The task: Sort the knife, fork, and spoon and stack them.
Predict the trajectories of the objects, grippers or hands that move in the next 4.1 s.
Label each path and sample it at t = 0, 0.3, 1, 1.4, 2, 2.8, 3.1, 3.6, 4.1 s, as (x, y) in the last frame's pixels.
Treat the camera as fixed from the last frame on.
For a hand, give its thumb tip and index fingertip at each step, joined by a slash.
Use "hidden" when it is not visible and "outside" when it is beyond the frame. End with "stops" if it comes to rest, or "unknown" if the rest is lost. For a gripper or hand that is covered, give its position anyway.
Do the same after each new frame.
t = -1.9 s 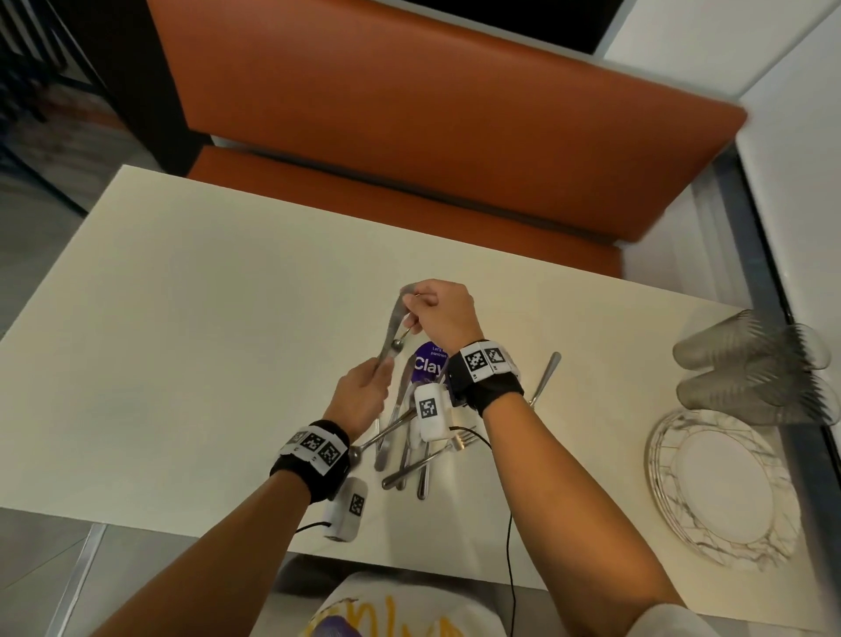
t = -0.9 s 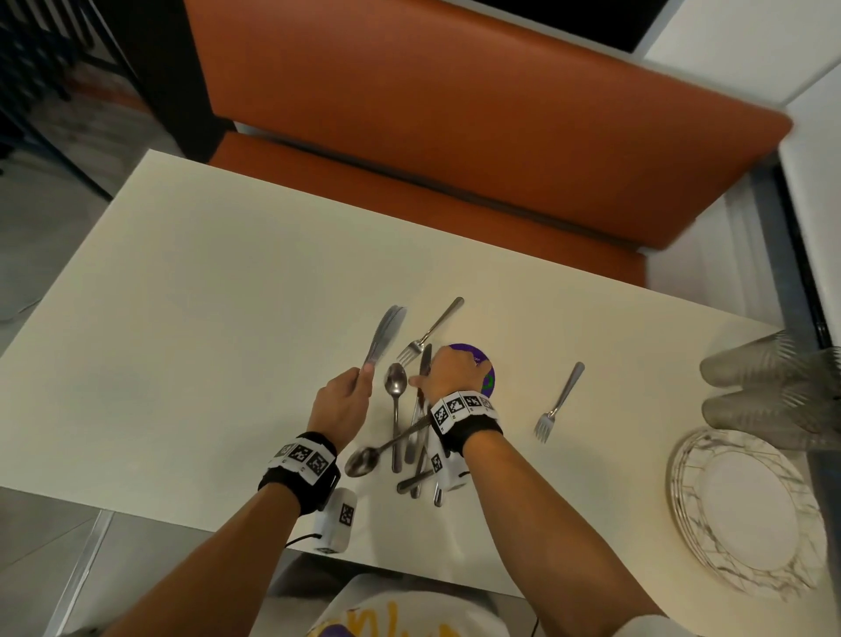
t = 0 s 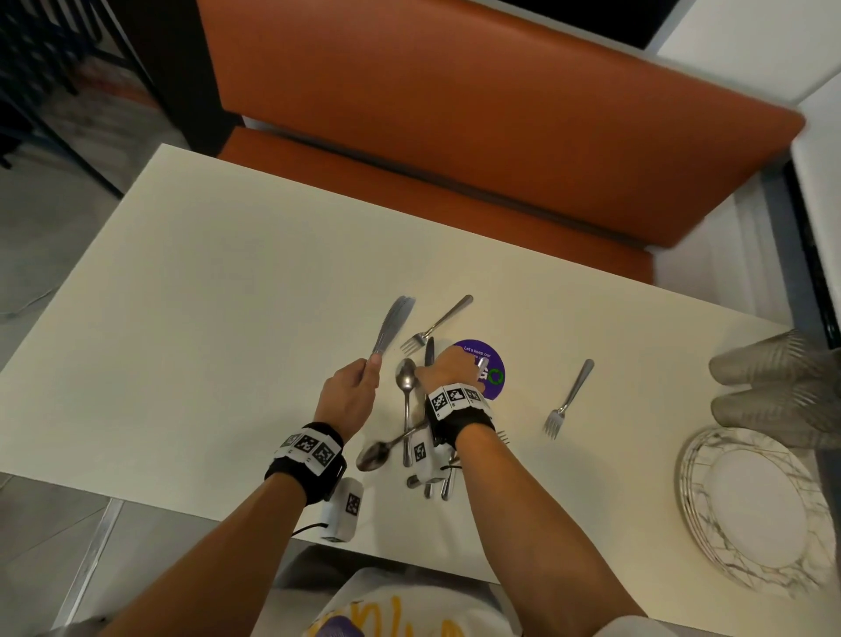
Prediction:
bunch of table knives: (390, 328) (396, 328) (475, 313) (486, 332) (489, 342) (430, 333) (430, 317) (432, 291) (480, 337)
left hand: (376, 353)/(375, 389) (378, 353)/(383, 383) (453, 342)/(461, 361) (459, 358)/(465, 377) (466, 356)/(460, 390) (417, 356)/(415, 383) (412, 336)/(408, 366) (412, 320)/(407, 337) (466, 347)/(453, 354)
right hand: (413, 371)/(437, 368) (439, 357)/(442, 360) (469, 328)/(471, 325) (495, 311)/(498, 292) (506, 307)/(490, 310) (490, 391)/(489, 395) (474, 349)/(476, 336) (421, 340)/(418, 318) (501, 340)/(494, 341)

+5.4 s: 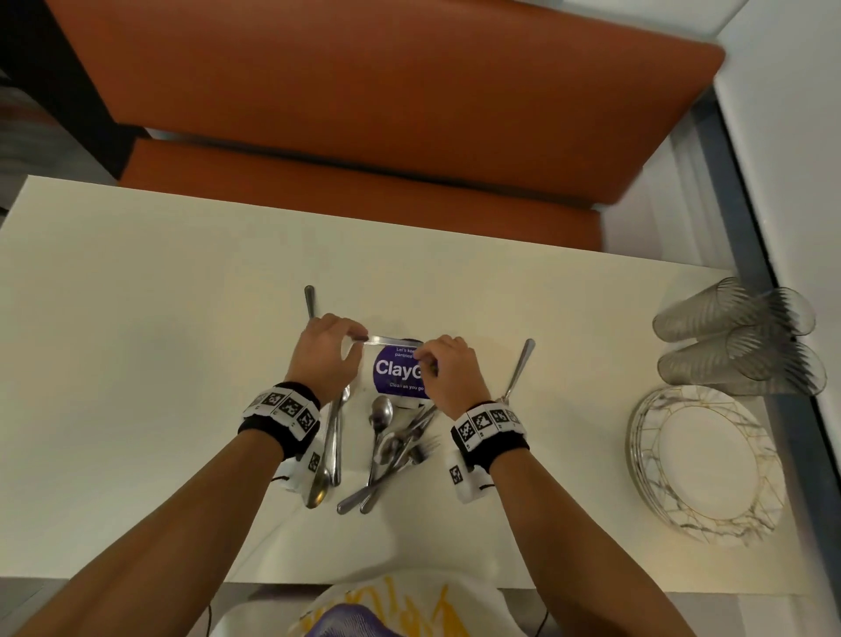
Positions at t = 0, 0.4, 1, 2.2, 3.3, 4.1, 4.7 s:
bunch of table knives: (392, 341) (412, 357) stops
bunch of silver spoons: (376, 439) (376, 429) (343, 360) (361, 353) (282, 374) (309, 355) (329, 365)
silver spoon: (323, 466) (323, 466) (323, 466) hidden (320, 457) (337, 364) (333, 364)
silver spoon: (405, 435) (405, 435) (405, 435) (377, 342) hidden hidden hidden
left hand: (358, 341)/(363, 333) (344, 391)/(350, 383) (336, 383)/(357, 392) (350, 373)/(367, 378) (257, 405)/(278, 413) (292, 384)/(310, 388) (313, 394)/(333, 402)
right hand: (422, 362)/(420, 356) (382, 397)/(378, 398) (409, 386)/(402, 381) (379, 346)/(392, 336) (330, 420)/(313, 417) (345, 392)/(347, 389) (349, 341)/(354, 338)

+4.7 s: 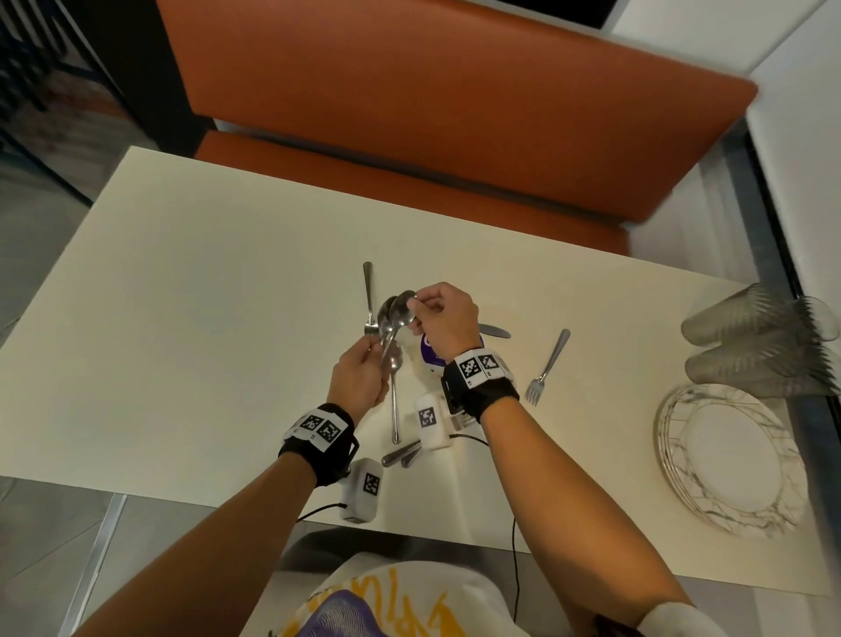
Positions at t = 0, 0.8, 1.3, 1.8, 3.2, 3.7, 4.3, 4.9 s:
bunch of silver forks: (407, 450) (407, 450) (407, 450) (407, 450) (407, 450) (407, 450) (407, 450) (431, 426)
bunch of silver spoons: (386, 330) (360, 335) (350, 338) (392, 343) (476, 337) (473, 334) (457, 340) (457, 340)
silver spoon: (394, 393) (394, 393) (365, 387) (387, 359) hidden hidden hidden hidden
left hand: (377, 348)/(395, 356) (349, 364)/(363, 375) (339, 362)/(357, 371) (375, 363)/(395, 370) (429, 338)/(429, 333) (429, 340)/(432, 326) (444, 403)/(435, 394) (438, 395)/(436, 393)
right hand: (414, 303)/(418, 301) (400, 324)/(399, 320) (385, 347)/(386, 341) (413, 314)/(418, 311) (497, 352)/(499, 347) (510, 358)/(509, 353) (470, 385)/(470, 380) (476, 401)/(480, 398)

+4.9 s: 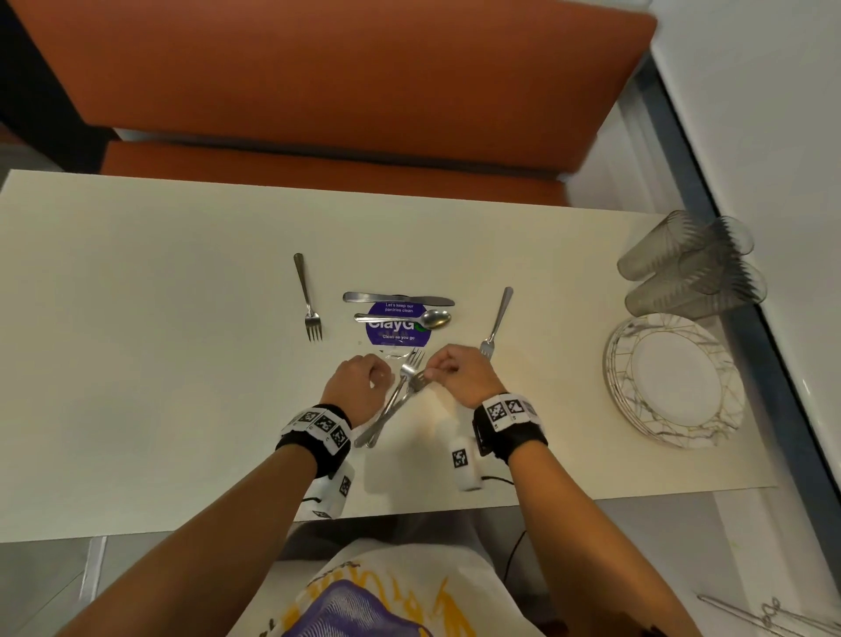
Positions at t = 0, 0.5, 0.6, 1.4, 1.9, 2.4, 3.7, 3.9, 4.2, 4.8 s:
silver fork: (497, 322) (497, 322) (497, 322) (497, 322) (497, 322) (482, 349) (423, 296) hidden hidden hidden
bunch of silver forks: (394, 407) (379, 337) (373, 335) (379, 363) (390, 352) (419, 328) (393, 336) (389, 336) (389, 340) (387, 343)
left hand: (390, 375)/(387, 373) (374, 340)/(388, 347) (363, 339)/(377, 347) (374, 349)/(393, 352) (388, 346)/(402, 357) (422, 328)/(433, 344) (395, 329)/(409, 341) (384, 329)/(403, 343) stops
right hand: (427, 374)/(430, 370) (416, 304)/(417, 308) (422, 321)/(421, 323) (404, 316)/(405, 315) (414, 309)/(415, 305) (490, 305)/(478, 299) (420, 302)/(426, 303) (406, 310)/(411, 309) (415, 302)/(410, 301) (401, 308)/(403, 305)

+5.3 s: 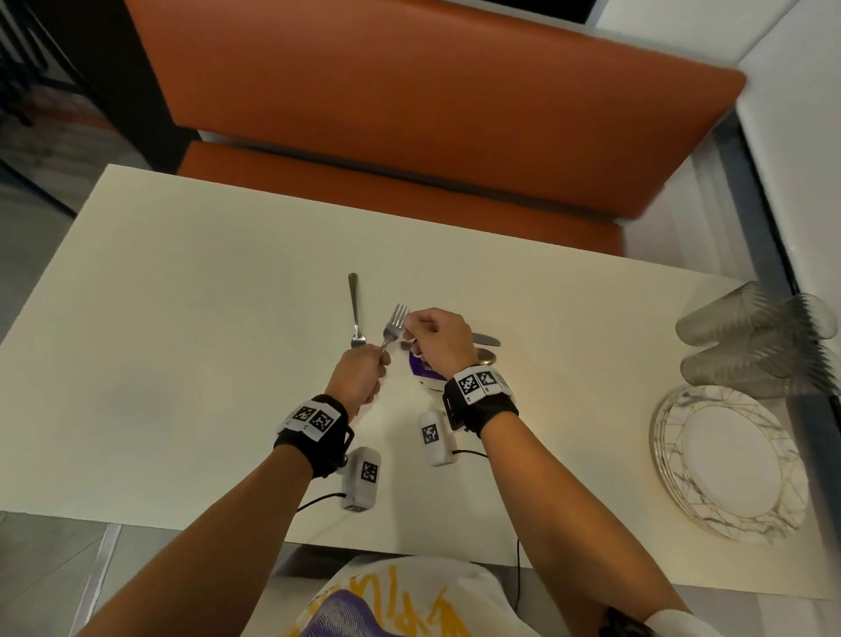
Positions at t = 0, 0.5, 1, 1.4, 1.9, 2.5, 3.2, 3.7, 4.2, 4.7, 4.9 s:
silver fork: (356, 313) (356, 311) (354, 340) (405, 328) hidden hidden hidden hidden hidden hidden hidden
bunch of silver forks: (389, 336) (316, 318) (353, 286) (393, 333) (427, 357) (445, 361) (451, 374) (451, 374) (450, 373) (463, 376) (463, 376)
left hand: (376, 355)/(386, 363) (309, 336)/(325, 345) (337, 302)/(343, 319) (385, 335)/(392, 355) (411, 354)/(418, 377) (426, 362)/(432, 386) (422, 375)/(428, 364) (418, 374)/(425, 366) (422, 377)/(424, 363) (471, 371)/(477, 368) (540, 388)/(548, 389)
right hand: (411, 319)/(408, 323) (348, 328)/(363, 324) (368, 338)/(362, 337) (413, 325)/(417, 312) (437, 336)/(444, 323) (463, 340)/(461, 343) (481, 377)/(483, 374) (479, 377)/(484, 374) (477, 376)/(486, 374) (527, 401)/(522, 395) (600, 423)/(592, 414)

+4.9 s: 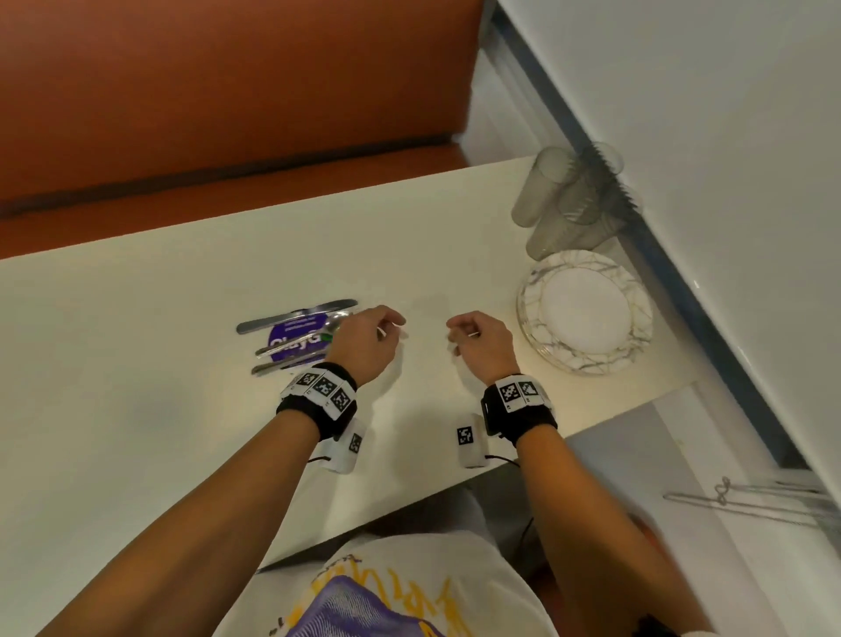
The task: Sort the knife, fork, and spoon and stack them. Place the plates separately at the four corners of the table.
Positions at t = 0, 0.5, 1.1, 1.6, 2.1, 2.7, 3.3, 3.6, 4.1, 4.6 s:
stack of marble-patterned plates: (585, 311) (585, 311) (563, 317) (442, 314) (308, 314) (210, 281) (246, 285) (263, 288) (298, 304) (271, 380)
marble-patterned plate: hidden hidden hidden hidden (366, 250) (408, 253) (398, 245) (398, 242) stops
left hand: (392, 327)/(401, 324) (545, 292)/(520, 281) (528, 304)/(504, 296) (390, 284)/(374, 308) (250, 293)/(239, 302) (144, 306)/(132, 317) (176, 295)/(158, 318) (197, 302)/(182, 305) (235, 309)/(216, 327) (205, 378)/(207, 377)
right hand: (459, 333)/(449, 328) (622, 295)/(611, 288) (604, 299)/(617, 289) (491, 288)/(502, 278) (426, 238)/(437, 237) (452, 250)/(469, 248) (443, 242)/(460, 246) (442, 242)/(454, 247) (358, 239)/(369, 232) (449, 305)/(458, 288)

